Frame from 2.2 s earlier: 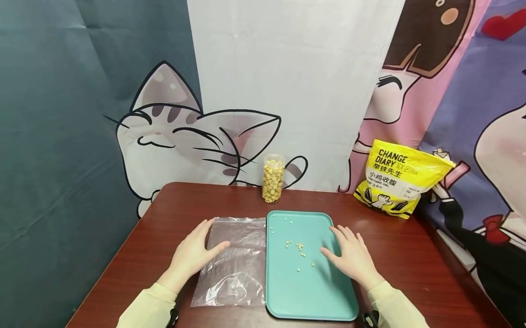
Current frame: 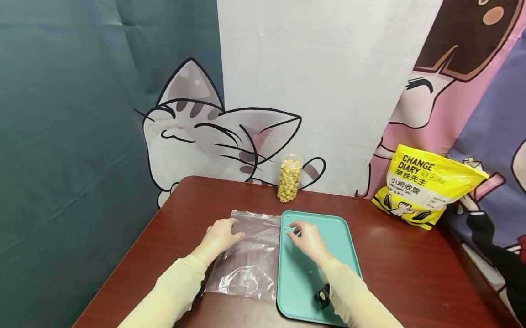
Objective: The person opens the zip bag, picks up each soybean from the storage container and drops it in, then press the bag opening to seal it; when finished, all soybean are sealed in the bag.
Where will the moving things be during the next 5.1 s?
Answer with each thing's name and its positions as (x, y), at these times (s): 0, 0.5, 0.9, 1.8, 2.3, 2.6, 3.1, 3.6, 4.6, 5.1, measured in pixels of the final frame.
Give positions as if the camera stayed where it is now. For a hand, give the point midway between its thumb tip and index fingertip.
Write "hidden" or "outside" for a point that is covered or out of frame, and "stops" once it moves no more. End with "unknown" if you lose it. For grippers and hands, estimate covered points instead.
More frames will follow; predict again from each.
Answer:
left hand: (240, 229) (251, 223) (253, 222) (255, 220) (252, 220) (251, 220) (251, 217) (251, 216) (247, 217) (258, 220)
right hand: (288, 231) (286, 229) (284, 226) (276, 224) (275, 224) (273, 224) (271, 221) (271, 221) (270, 216) (267, 225)

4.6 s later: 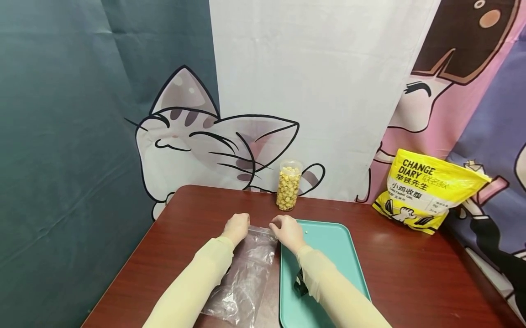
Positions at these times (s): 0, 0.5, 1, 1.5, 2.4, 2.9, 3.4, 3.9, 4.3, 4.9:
clear plastic zip bag: (245, 272) (243, 275) (236, 269) (236, 265) (233, 263) (233, 261) (232, 260) (233, 259) (234, 258) (235, 247)
left hand: (246, 227) (257, 230) (264, 232) (266, 230) (263, 241) (267, 245) (263, 255) (265, 255) (259, 255) (261, 248)
right hand: (269, 225) (267, 235) (269, 240) (270, 245) (269, 249) (272, 255) (273, 256) (274, 255) (283, 250) (283, 248)

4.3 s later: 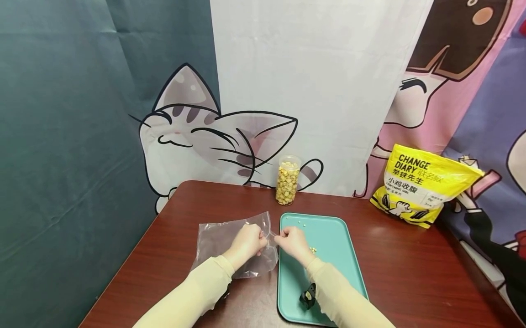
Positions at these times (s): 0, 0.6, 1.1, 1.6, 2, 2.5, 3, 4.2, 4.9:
clear plastic zip bag: (234, 249) (235, 238) (235, 242) (240, 238) (243, 237) (248, 236) (251, 237) (236, 244) (227, 247)
left hand: (258, 246) (260, 240) (257, 239) (256, 239) (252, 238) (247, 237) (244, 237) (256, 238) (254, 241)
right hand: (281, 242) (281, 240) (281, 243) (285, 243) (290, 244) (294, 245) (295, 245) (284, 245) (305, 262)

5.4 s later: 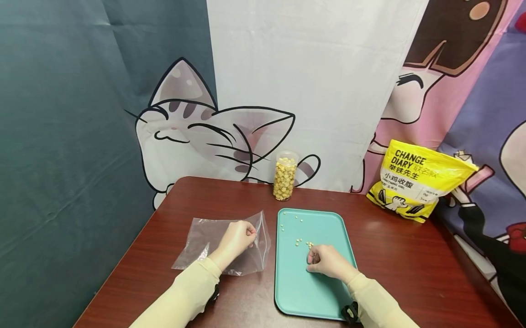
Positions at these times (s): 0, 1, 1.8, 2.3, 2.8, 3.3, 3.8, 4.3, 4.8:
clear plastic zip bag: (225, 245) (229, 248) (233, 250) (234, 249) (236, 246) (238, 244) (235, 246) stops
soybean: (308, 268) (291, 248) (271, 253) hidden hidden hidden (256, 256) stops
left hand: (254, 237) (259, 240) stops
right hand: (309, 269) (292, 251) (272, 254) (275, 253) (279, 253) (281, 253) (276, 253) (286, 252) (316, 257)

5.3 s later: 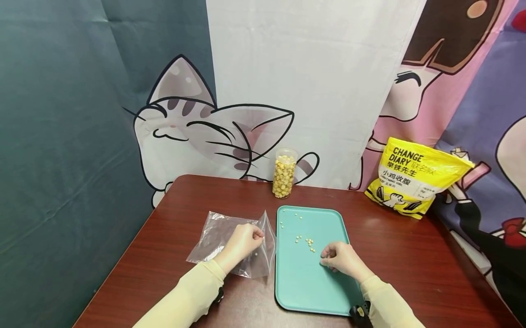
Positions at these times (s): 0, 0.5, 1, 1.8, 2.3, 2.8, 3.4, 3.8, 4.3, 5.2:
soybean: (321, 262) (321, 261) (312, 253) (281, 246) (270, 252) stops
soybean: (311, 242) (311, 242) (311, 242) (311, 242) (311, 242) (311, 242) (311, 242) (313, 241) (311, 241) (297, 243)
right hand: (323, 263) (323, 264) (314, 257) (281, 249) (274, 247) (292, 243) (315, 243) (315, 244) (312, 245) (297, 247)

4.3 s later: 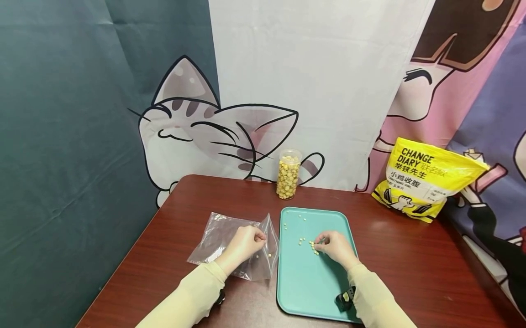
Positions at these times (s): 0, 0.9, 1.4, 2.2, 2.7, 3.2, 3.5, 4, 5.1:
soybean: (315, 244) (300, 246) (284, 246) (271, 243) stops
soybean: (317, 253) hidden hidden hidden hidden (316, 254) (317, 254) (314, 251) (278, 253)
right hand: (316, 248) (300, 250) (283, 248) (289, 246) (307, 245) (318, 255) (319, 256) (316, 253) (278, 255)

